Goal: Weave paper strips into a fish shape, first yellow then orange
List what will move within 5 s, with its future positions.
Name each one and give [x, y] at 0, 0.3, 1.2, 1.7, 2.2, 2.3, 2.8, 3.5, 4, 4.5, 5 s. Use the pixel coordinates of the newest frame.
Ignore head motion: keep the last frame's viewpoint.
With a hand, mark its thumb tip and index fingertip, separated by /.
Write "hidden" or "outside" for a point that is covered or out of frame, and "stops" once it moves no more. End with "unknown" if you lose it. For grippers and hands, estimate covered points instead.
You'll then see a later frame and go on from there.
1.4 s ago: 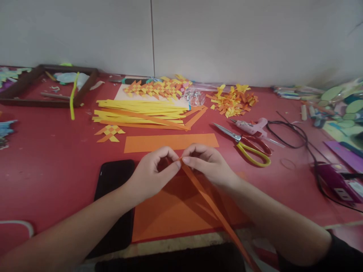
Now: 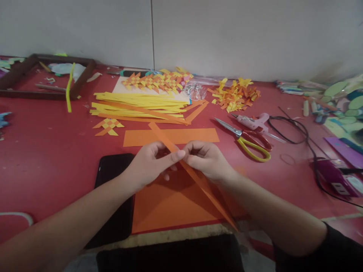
long orange paper strip: [194, 175] [185, 165] [173, 151] [154, 137] [137, 129] [132, 127] [177, 152] [195, 182] [214, 180] [216, 190] [224, 183]
left hand: [184, 152]/[176, 154] [179, 147]/[174, 151] [177, 145]/[173, 150] [160, 132]/[158, 139] [140, 124]/[130, 135] [138, 123]/[129, 135] [158, 134]/[153, 140] [196, 180]/[186, 181] [183, 155]/[182, 157] [174, 141]/[168, 146] [184, 152]/[180, 151]
right hand: [183, 159]/[186, 159] [183, 158]/[185, 159] [183, 158]/[185, 159] [186, 158]/[187, 159] [192, 156]/[192, 157] [193, 154]/[195, 155] [210, 131]/[212, 137] [191, 142]/[195, 140] [202, 143]/[206, 138] [195, 151]/[200, 145] [189, 162]/[195, 159]

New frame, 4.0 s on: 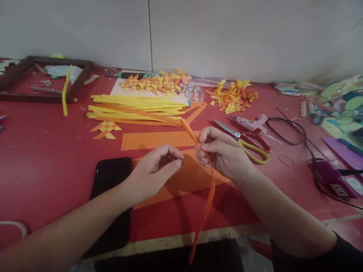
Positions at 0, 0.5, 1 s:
long orange paper strip: [213, 185] [215, 195] [224, 188]
left hand: [182, 159]/[181, 161] [173, 145]/[167, 149] [183, 156]/[179, 155]
right hand: [201, 147]/[204, 141] [194, 154]/[199, 148] [188, 166]/[194, 163]

